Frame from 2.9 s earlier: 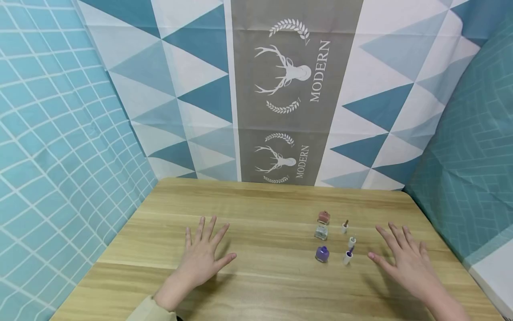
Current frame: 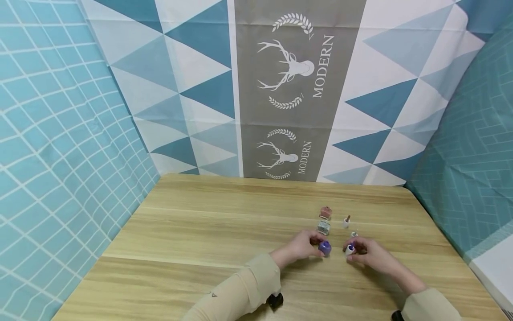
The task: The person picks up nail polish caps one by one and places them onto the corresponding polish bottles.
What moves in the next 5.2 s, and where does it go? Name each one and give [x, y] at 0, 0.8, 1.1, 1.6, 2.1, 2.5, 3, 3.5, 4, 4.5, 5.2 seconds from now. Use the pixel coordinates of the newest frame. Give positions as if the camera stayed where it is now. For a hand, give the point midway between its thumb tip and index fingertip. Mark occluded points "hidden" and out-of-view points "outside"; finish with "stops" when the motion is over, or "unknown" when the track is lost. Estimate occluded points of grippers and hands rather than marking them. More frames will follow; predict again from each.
purple nail polish bottle: [325, 248] [322, 249] [319, 250] [312, 247] [302, 245] [296, 244] [290, 238] [289, 233] [289, 234] stops
white cap with purple brush: [350, 250] [350, 252] [350, 252] [353, 249] [351, 238] [350, 231] [345, 214] [340, 198] [332, 200] [326, 207] [323, 211]
left hand: [323, 252] [321, 255] [317, 256] [309, 254] [300, 250] [295, 249] [288, 242] [287, 237] [287, 239] [291, 242] [287, 241]
right hand: [343, 254] [344, 257] [344, 257] [347, 255] [346, 246] [344, 238] [338, 223] [333, 205] [327, 207] [322, 213] [322, 217]

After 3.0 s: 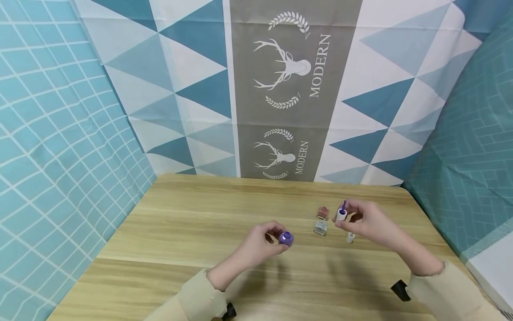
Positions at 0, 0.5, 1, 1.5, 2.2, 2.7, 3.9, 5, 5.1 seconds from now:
white cap with purple brush: [341, 215] [336, 199] [327, 201] [322, 209] [319, 212] [320, 215] [316, 217] [311, 222] [311, 222]
right hand: [334, 224] [329, 206] [323, 208] [318, 214] [318, 219] [318, 218] [315, 220] [308, 226] [308, 226]

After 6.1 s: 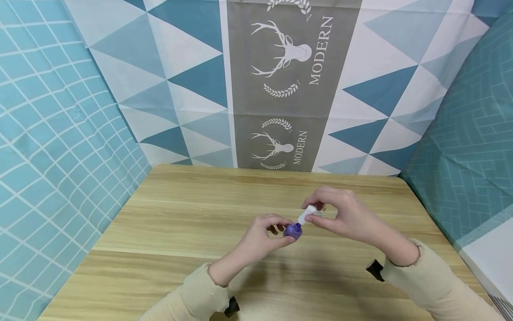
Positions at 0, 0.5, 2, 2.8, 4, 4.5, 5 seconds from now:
right hand: [301, 216] [300, 216] [296, 214] [297, 199] [295, 207] stops

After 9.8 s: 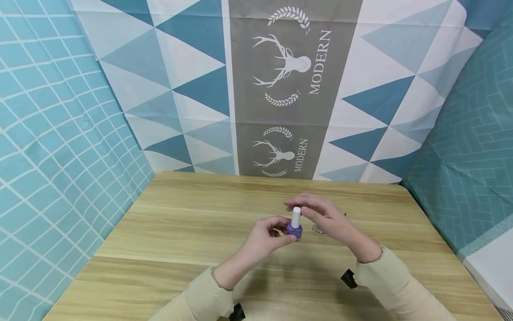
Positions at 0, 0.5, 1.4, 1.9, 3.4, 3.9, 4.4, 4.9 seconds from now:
right hand: [290, 209] [292, 213] stops

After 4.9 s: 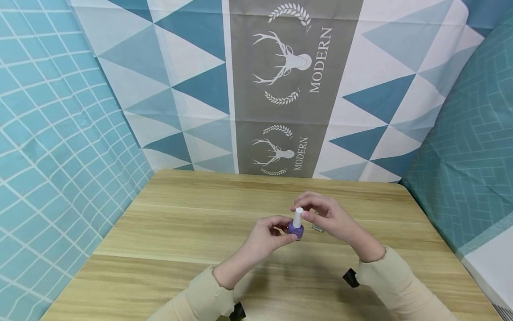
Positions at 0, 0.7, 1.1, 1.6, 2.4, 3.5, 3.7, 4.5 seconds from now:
purple nail polish bottle: [296, 230] [294, 227] [293, 225] [284, 214] [262, 198] [243, 187] [241, 188] [230, 193]
white cap with purple brush: [297, 217] [297, 214] [294, 212] [286, 202] [262, 187] [243, 178] [240, 179] [228, 185]
left hand: [293, 232] [291, 230] [290, 228] [282, 216] [258, 199] [239, 188] [236, 189] [226, 194]
right hand: [294, 214] [292, 212] [290, 211] [304, 197] [350, 205] [361, 225] [359, 227] [348, 232]

